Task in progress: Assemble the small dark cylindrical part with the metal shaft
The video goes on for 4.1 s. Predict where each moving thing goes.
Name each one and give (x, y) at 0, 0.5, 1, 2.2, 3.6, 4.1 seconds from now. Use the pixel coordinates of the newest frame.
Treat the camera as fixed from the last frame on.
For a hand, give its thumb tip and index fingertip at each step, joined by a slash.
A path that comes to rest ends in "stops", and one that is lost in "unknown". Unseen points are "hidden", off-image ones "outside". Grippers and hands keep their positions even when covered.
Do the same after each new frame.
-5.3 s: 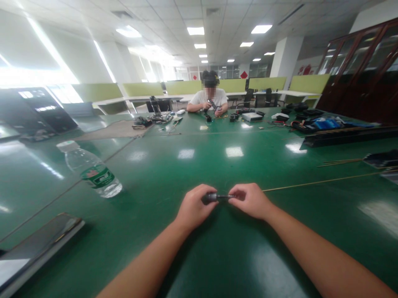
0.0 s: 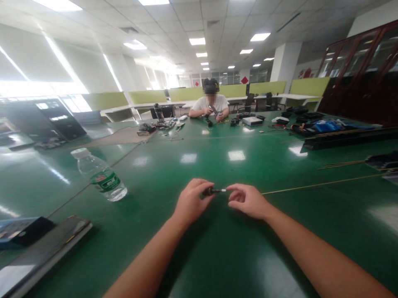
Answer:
small dark cylindrical part with metal shaft: (208, 191) (213, 201) (212, 202) (210, 202) (207, 199) (205, 198)
left hand: (210, 196)/(212, 187) (218, 204)/(220, 198) (218, 205)/(220, 199) (216, 204)/(217, 198) (213, 201)/(214, 195) (212, 202)/(213, 195)
right hand: (229, 205)/(225, 192) (226, 208)/(221, 200) (226, 208)/(223, 203) (227, 206)/(225, 203) (230, 202)/(229, 200) (231, 201)/(230, 199)

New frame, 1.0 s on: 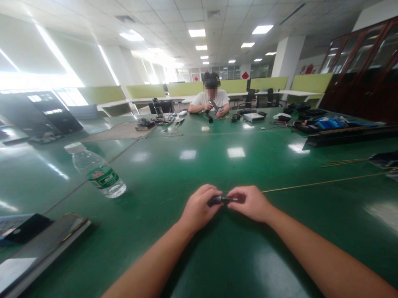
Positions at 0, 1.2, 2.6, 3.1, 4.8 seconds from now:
small dark cylindrical part with metal shaft: (216, 200) (214, 200) (211, 197) (208, 196) outside
left hand: (220, 203)/(222, 196) (219, 202)/(220, 196) (215, 199)/(216, 193) (214, 199)/(215, 192) (202, 218)/(210, 204)
right hand: (229, 206)/(226, 201) (230, 203)/(228, 200) (233, 200)/(232, 198) (234, 199)/(232, 197) (236, 204)/(237, 204)

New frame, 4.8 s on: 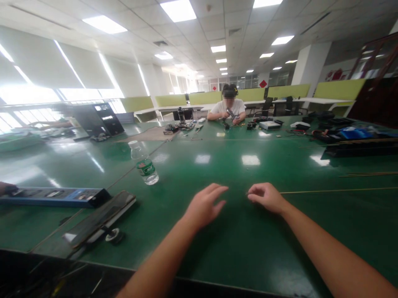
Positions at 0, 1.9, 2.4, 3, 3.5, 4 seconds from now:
small dark cylindrical part with metal shaft: (114, 236) (110, 233) (188, 183) (229, 192) (233, 195) (234, 196)
left hand: (220, 203)/(226, 192) (116, 233)/(112, 231) (194, 188)/(192, 179) (231, 195)/(234, 190) (238, 200)/(240, 193) (238, 200)/(240, 193)
right hand: (248, 197)/(249, 198) (246, 203)/(244, 201) (247, 204)/(245, 202) (243, 203)/(239, 191) (241, 201)/(238, 198) (242, 201)/(239, 199)

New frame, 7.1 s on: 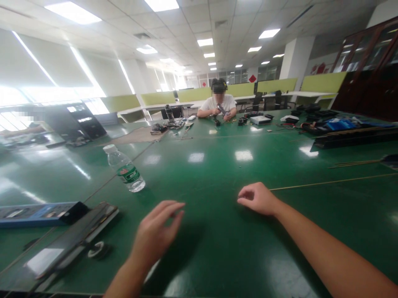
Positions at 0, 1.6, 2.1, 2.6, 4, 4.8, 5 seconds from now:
small dark cylindrical part with metal shaft: (97, 250) (97, 250) (124, 223) (143, 202) (227, 193) stops
right hand: (239, 200)/(239, 201) (241, 207)/(246, 208) (241, 207)/(246, 208) (240, 208)/(245, 209) (241, 206)/(243, 202) (236, 199)/(234, 194) (236, 194)/(234, 197)

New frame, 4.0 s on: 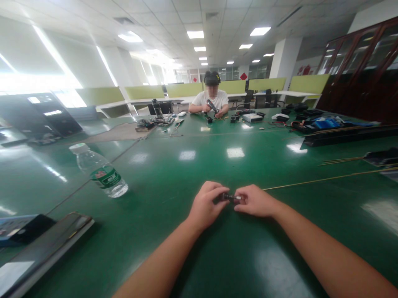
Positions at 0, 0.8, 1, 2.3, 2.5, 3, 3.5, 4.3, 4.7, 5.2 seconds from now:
left hand: (226, 200)/(229, 191) (225, 200)/(227, 195) (227, 201)/(229, 195) (227, 201)/(228, 194) (227, 201)/(227, 194) (224, 200)/(225, 191) (222, 198)/(223, 190) stops
right hand: (236, 209)/(238, 205) (232, 204)/(229, 197) (231, 198)/(229, 201) (232, 201)/(232, 199) (232, 201)/(232, 199) (233, 198)/(233, 197) (235, 197)/(234, 195) stops

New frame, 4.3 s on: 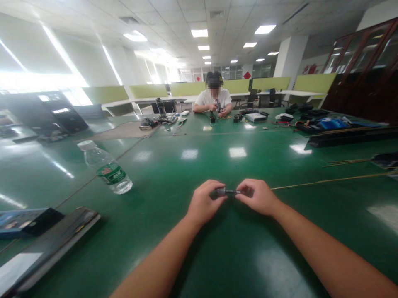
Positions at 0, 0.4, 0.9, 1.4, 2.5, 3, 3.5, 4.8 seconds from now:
small dark cylindrical part with metal shaft: (219, 192) (218, 192) (218, 191) (218, 191) hidden hidden (75, 265) (75, 265)
right hand: (238, 196)/(238, 194) (238, 195)/(238, 194) (239, 195)/(239, 193) (239, 194)/(239, 193) (237, 199)/(236, 197) (236, 203)/(236, 201) (237, 211)/(241, 212) (237, 218)/(234, 212)

